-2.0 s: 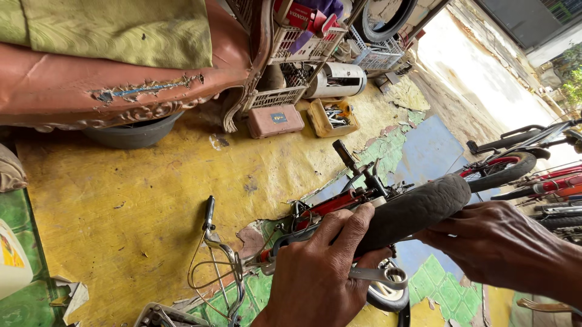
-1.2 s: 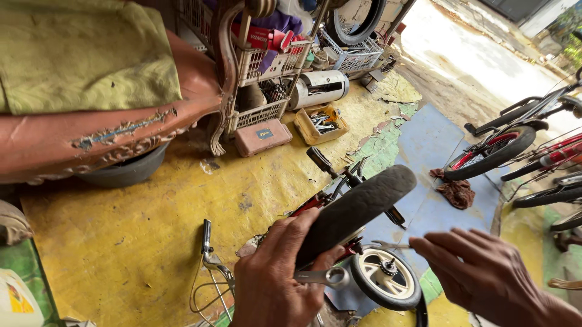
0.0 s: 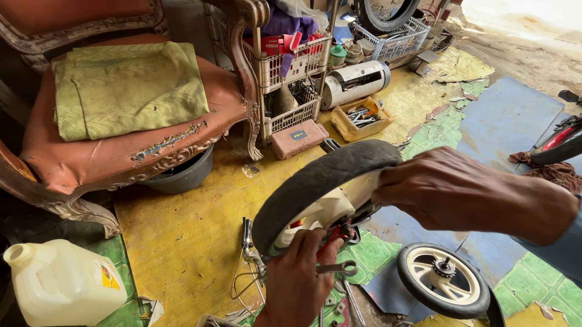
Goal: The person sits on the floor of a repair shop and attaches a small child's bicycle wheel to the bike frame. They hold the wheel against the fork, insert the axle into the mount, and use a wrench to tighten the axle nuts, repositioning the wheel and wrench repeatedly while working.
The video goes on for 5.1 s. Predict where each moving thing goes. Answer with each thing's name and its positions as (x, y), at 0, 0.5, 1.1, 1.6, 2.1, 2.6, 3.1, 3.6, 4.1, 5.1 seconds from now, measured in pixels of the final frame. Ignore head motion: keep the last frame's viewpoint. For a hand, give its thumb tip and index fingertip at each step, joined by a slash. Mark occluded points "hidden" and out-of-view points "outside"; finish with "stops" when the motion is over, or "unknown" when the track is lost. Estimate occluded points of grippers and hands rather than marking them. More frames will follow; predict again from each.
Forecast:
silver ring wrench: (333, 268) (338, 259) (343, 251) (280, 227) (280, 229) (283, 229) (283, 228) (258, 227) (276, 242) (286, 232)
flat dark open-end wrench: (366, 213) (361, 211) (359, 210) (375, 209) (369, 209) (365, 209) (365, 210) (380, 227) (383, 217) (368, 207)
left hand: (340, 244)/(325, 236) (339, 235)/(331, 236) (341, 231)/(334, 233) (310, 219)/(274, 186) (298, 219)/(273, 189) (299, 216)/(272, 187) (298, 221)/(274, 189) (302, 221)/(265, 183) (302, 215)/(271, 187) (299, 215)/(277, 181)
right hand: (391, 203)/(373, 199) (391, 193)/(386, 203) (384, 199)/(373, 201) (398, 213)/(387, 206) (387, 211)/(373, 200) (382, 210)/(370, 201) (378, 216)/(370, 205) (393, 247)/(390, 234) (400, 233)/(388, 230) (388, 204)/(372, 198)

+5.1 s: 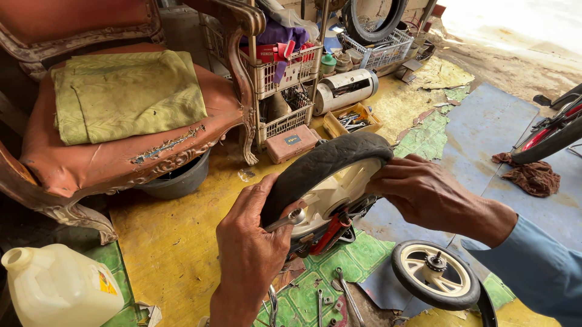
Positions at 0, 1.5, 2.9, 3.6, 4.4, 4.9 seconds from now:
silver ring wrench: (284, 221) (285, 217) (283, 216) (275, 224) (266, 222) (260, 234)
flat dark open-end wrench: (361, 200) hidden (361, 198) (380, 223) (359, 239) (365, 246)
left hand: (296, 205)/(275, 173) (296, 206)/(274, 174) (297, 209)/(277, 175) (297, 203)/(275, 177) (291, 203)/(268, 177) (283, 217)/(259, 186)
right hand: (381, 197)/(365, 192) (365, 208)/(363, 200) (393, 190)/(365, 184) (380, 242)/(373, 233) (364, 256)/(359, 247) (366, 256)/(364, 248)

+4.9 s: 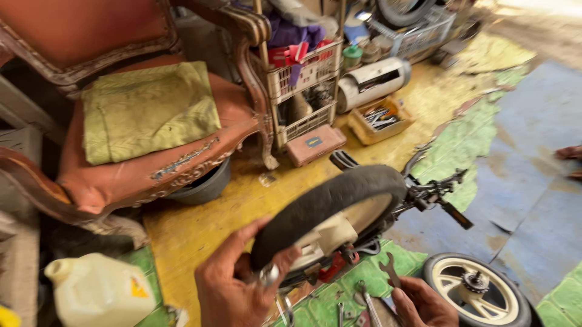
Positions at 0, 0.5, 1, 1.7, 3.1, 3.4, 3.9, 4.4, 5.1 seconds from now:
small bicycle wheel with black tire and cream spokes: (327, 223) (333, 231) (337, 231) (337, 231) (337, 231) (337, 231) (345, 241) (314, 269) (338, 245)
silver ring wrench: (264, 276) (260, 295) outside outside (362, 99) (370, 139) (385, 193) (368, 212) (319, 204)
flat dark open-end wrench: (392, 272) (394, 307) outside outside (396, 219) (382, 240) (350, 254) (313, 287) (308, 285)
left hand: (289, 256)/(263, 221) (291, 287)/(261, 249) outside/(194, 307) (34, 23)/(38, 55) (385, 104)/(382, 111) (388, 147)/(392, 152) (395, 212)/(415, 222) (363, 219)/(389, 233) (318, 208)/(335, 211)
right hand: (393, 285)/(391, 274) (387, 305)/(386, 298) outside/(456, 323) outside (410, 214)/(422, 228) (384, 236)/(396, 245) (347, 241)/(352, 263) (302, 271)/(299, 282) (303, 235)/(328, 291)

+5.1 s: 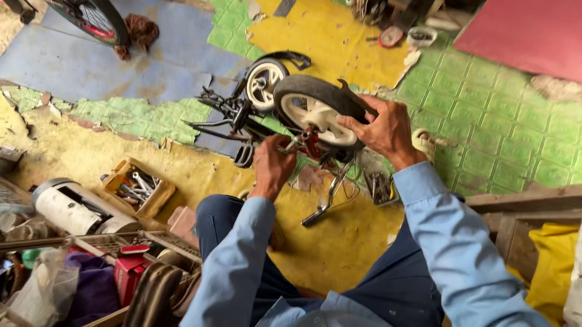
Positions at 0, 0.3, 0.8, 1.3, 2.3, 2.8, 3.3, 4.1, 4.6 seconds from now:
small bicycle wheel with black tire and cream spokes: (318, 111) (318, 108) (322, 114) (333, 131) (336, 132) stops
silver ring wrench: (293, 145) (300, 148) (311, 164) (315, 169) stops
flat dark open-end wrench: (356, 98) (361, 109) (366, 117) (337, 147) (335, 151) (336, 151) (336, 152) (329, 152) (340, 157)
left hand: (298, 141)/(292, 134) (307, 141)/(302, 133) (316, 150)/(311, 147) (321, 155)/(315, 150) (324, 158)/(317, 152) (323, 157)/(317, 151) (321, 158)/(318, 148) (320, 160)/(317, 147) (323, 159)/(317, 152)
right hand: (333, 117)/(351, 92) (335, 116)/(347, 95) (343, 123)/(354, 101) (350, 157)/(350, 151) (346, 158)/(347, 153) (345, 159)/(346, 152) (346, 160)/(346, 154) (331, 150)/(330, 144) (351, 165)/(351, 158)

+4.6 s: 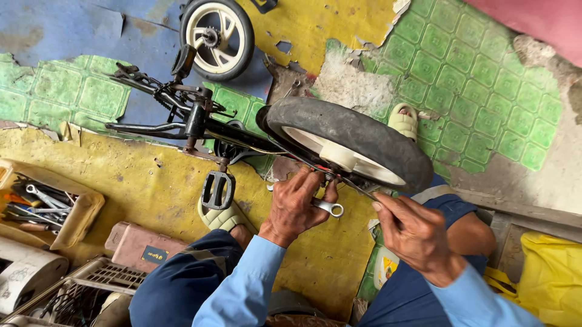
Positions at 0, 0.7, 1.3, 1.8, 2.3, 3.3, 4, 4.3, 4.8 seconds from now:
silver ring wrench: (326, 206) (324, 197) (322, 195) (319, 196) (318, 198) (315, 202) (312, 199) (298, 200) (303, 209)
flat dark open-end wrench: (358, 188) (348, 172) (346, 171) (346, 170) (348, 175) (339, 177) (372, 192) (360, 197) (351, 225)
left hand: (329, 184)/(323, 178) (332, 180)/(328, 160) (333, 180)/(328, 158) (332, 179)/(328, 161) (333, 180)/(326, 164) (328, 186)/(325, 164) (323, 184)/(310, 167) (310, 196)/(303, 197) (328, 211)/(327, 211)
right hand: (375, 202)/(376, 192) (364, 184)/(377, 191) (366, 182)/(371, 183) (367, 183)/(375, 187) (369, 187)/(370, 183) (337, 171)/(335, 162) (379, 205)/(379, 197) (364, 213)/(360, 206) (344, 235)/(342, 232)

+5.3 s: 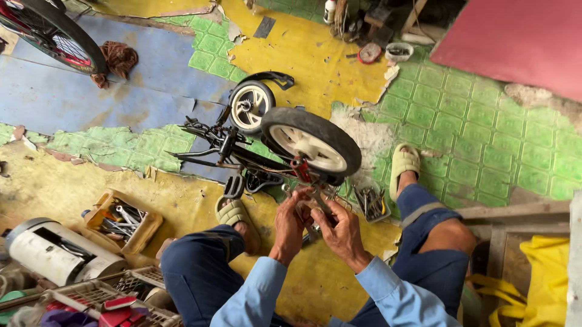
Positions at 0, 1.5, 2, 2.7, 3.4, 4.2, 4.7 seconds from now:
silver ring wrench: (296, 195) (315, 180) (313, 171) (313, 172) (315, 176) (306, 172) (309, 176)
flat dark open-end wrench: (322, 203) (283, 193) (278, 172) (285, 180) (289, 178) (290, 165) (288, 171)
left hand: (294, 187)/(310, 187) (303, 178)/(299, 194) (299, 163)/(304, 168) (300, 172)/(302, 169) (300, 175)/(300, 169) (300, 171)/(298, 166) (297, 178)/(297, 172)
right hand: (309, 204)/(311, 190) (333, 187)/(342, 188) (338, 184)/(336, 177) (340, 188)/(336, 178) (345, 198)/(333, 179) (301, 174)/(295, 157) (313, 180)/(304, 170)

